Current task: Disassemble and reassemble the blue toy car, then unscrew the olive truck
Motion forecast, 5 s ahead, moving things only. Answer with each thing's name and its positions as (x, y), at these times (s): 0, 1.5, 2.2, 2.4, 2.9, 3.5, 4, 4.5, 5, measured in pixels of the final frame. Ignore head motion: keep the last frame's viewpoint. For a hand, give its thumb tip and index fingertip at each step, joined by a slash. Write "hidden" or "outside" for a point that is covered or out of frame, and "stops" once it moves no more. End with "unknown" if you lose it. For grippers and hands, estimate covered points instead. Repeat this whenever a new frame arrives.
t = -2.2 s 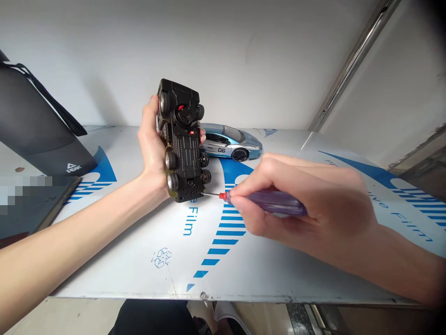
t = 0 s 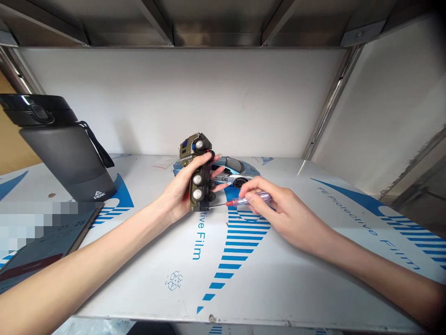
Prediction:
olive toy truck: (199, 173) (195, 172) (190, 167) (195, 170) (197, 172) (196, 171) (196, 173) (192, 169) (193, 170)
purple-handled screwdriver: (241, 201) (243, 203) (240, 200) (242, 199) (242, 209) (240, 210) (242, 205) (240, 206) (241, 201)
right hand: (245, 194)/(242, 200) (247, 205)/(240, 203) (245, 197)/(243, 203) (247, 200)/(245, 200) (246, 210)/(244, 212) (244, 214)/(239, 214) (243, 203)/(243, 205) (245, 198)/(241, 202) (250, 188)/(245, 198)

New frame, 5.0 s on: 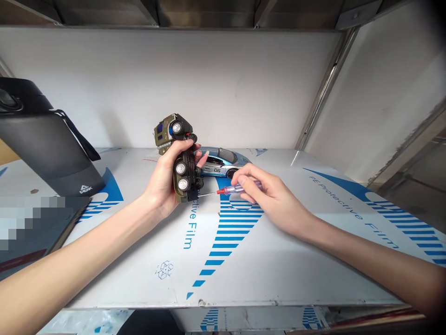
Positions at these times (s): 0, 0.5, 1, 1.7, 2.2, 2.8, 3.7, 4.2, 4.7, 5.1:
purple-handled screwdriver: (231, 190) (230, 190) (232, 192) (233, 189) (234, 189) (235, 189) (238, 190) (237, 188) (239, 186) (237, 184)
right hand: (240, 176)/(235, 186) (240, 176)/(235, 185) (238, 179)/(235, 185) (240, 185)/(237, 184) (238, 188)/(234, 183) (241, 177)/(237, 185) (242, 184)/(237, 184) (243, 183)/(241, 182) (244, 179)/(242, 182) (243, 177)/(239, 181)

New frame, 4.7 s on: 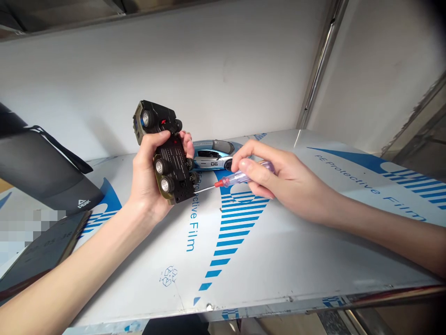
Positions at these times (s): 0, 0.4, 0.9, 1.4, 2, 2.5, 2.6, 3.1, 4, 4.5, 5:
olive toy truck: (166, 153) (169, 156) (167, 153) (168, 154) (168, 154) (170, 155) (170, 155) (170, 155) (170, 155) (170, 154) (176, 159)
left hand: (171, 132)/(180, 130) (176, 135)/(182, 134) (174, 135)/(179, 132) (174, 134)/(179, 133) (174, 134)/(181, 134) (175, 134)/(184, 135) (175, 134)/(184, 135) (175, 132)/(182, 134) (177, 133)/(184, 135) (176, 133)/(182, 134) (183, 138)/(188, 140)
right hand: (238, 171)/(237, 174) (237, 167)/(234, 173) (238, 173)/(235, 171) (240, 173)/(236, 171) (240, 162)/(237, 175) (240, 179)/(233, 174) (239, 174)/(234, 176) (236, 175)/(232, 174) (236, 169)/(232, 175) (236, 162)/(231, 176) (238, 172)/(233, 179)

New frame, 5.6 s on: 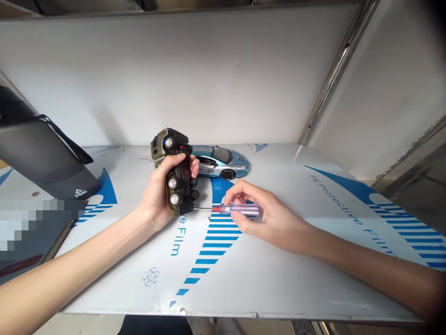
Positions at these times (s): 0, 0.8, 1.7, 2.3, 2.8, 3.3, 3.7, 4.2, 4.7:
olive toy truck: (176, 172) (175, 170) (127, 215) (61, 270) outside outside outside outside outside
purple-handled screwdriver: (229, 209) (228, 205) (224, 189) (218, 225) (193, 227) (193, 235) (192, 237) (190, 238) (197, 231)
left hand: (186, 156)/(191, 156) (185, 153)/(189, 155) (134, 203)/(143, 202) (72, 256)/(66, 231) (73, 314)/(50, 305) (87, 319)/(84, 293) (93, 318)/(98, 295) (100, 329)/(85, 320) outside
right hand: (235, 217)/(227, 209) (235, 210)/(224, 205) (230, 175)/(227, 181) (229, 225)/(220, 220) (197, 219)/(190, 219) (197, 232)/(191, 231) (195, 237)/(187, 234) (189, 230)/(192, 236) (200, 217)/(200, 227)

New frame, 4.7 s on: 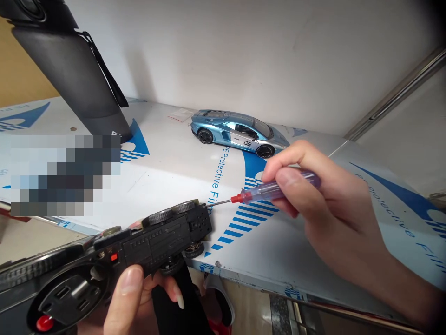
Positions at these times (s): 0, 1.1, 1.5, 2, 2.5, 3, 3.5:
olive toy truck: (111, 268) (122, 265) (120, 264) (121, 264) (120, 264) (122, 264) hidden
purple-handled screwdriver: (263, 192) (281, 207) (280, 200) (276, 200) (276, 189) (276, 201) (271, 197)
left hand: (137, 259)/(131, 260) (152, 262)/(136, 265) (156, 260)/(132, 233) (161, 260)/(138, 241) (155, 260)/(138, 231) (162, 258)/(134, 233) unknown
right hand: (271, 178)/(267, 188) (265, 213)/(272, 191) (271, 203)/(269, 185) (272, 193)/(266, 186) (266, 191)/(267, 188) (267, 198)/(271, 192) (266, 190)/(265, 187)

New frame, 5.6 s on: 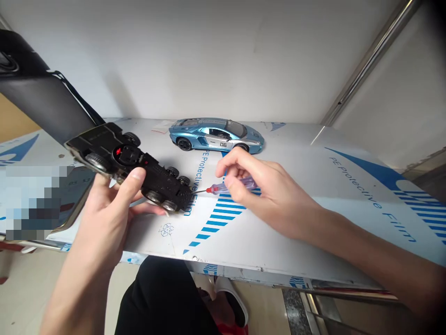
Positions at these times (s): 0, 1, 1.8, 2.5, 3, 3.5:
purple-handled screwdriver: (229, 187) (223, 181) (223, 183) (225, 180) (242, 165) (254, 165)
left hand: (148, 171)/(142, 172) (157, 180)/(146, 170) stops
right hand: (225, 184)/(222, 182) (222, 183)/(218, 179) (212, 185)/(216, 174) (226, 175)/(226, 177) (249, 157)/(236, 161) (248, 165)/(245, 165)

